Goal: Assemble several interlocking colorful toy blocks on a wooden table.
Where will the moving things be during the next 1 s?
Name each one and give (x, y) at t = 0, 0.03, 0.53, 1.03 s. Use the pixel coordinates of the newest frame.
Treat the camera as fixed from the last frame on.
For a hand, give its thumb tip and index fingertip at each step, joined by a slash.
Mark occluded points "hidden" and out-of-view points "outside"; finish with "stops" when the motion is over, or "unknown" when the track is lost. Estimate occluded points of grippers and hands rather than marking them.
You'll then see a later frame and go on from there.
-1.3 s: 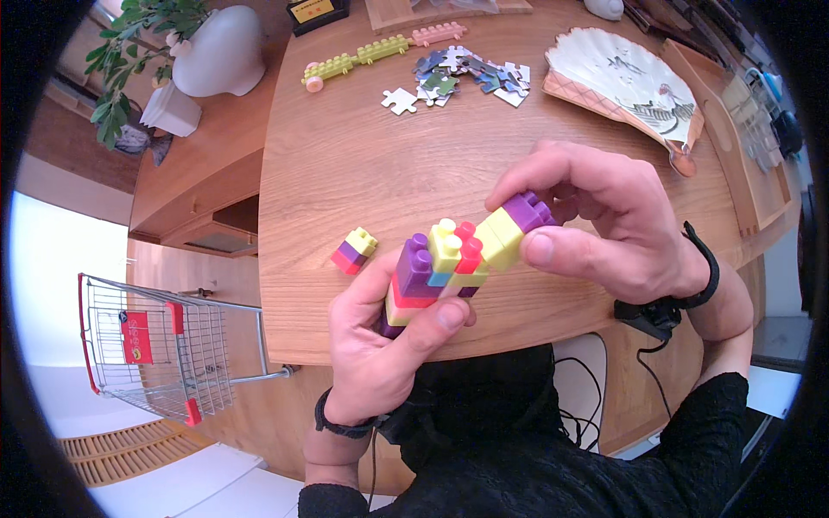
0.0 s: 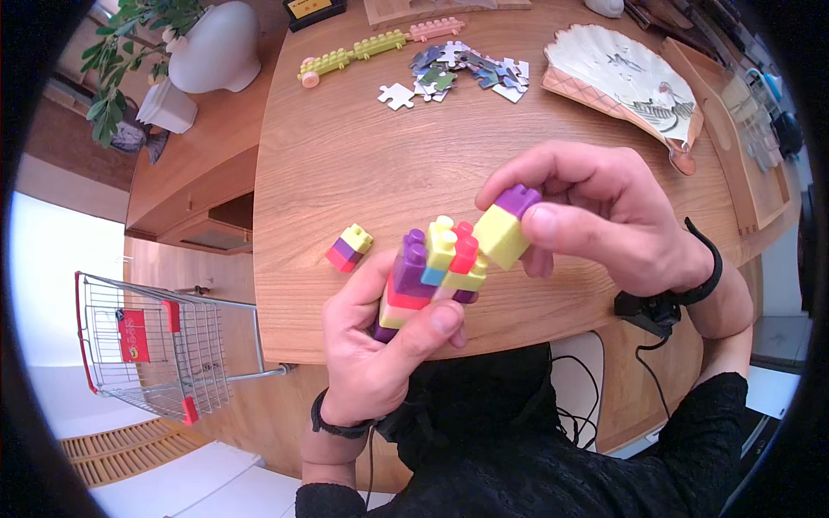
large multicolored block assembly: (425, 278) (422, 277) (435, 287) (443, 299)
left hand: (449, 310)/(437, 245) (449, 309)/(436, 244) (459, 324)/(442, 254) (478, 333)/(461, 272)
right hand: (530, 218)/(487, 199) (532, 216)/(487, 199) (545, 195)/(495, 185) (546, 245)/(503, 182)

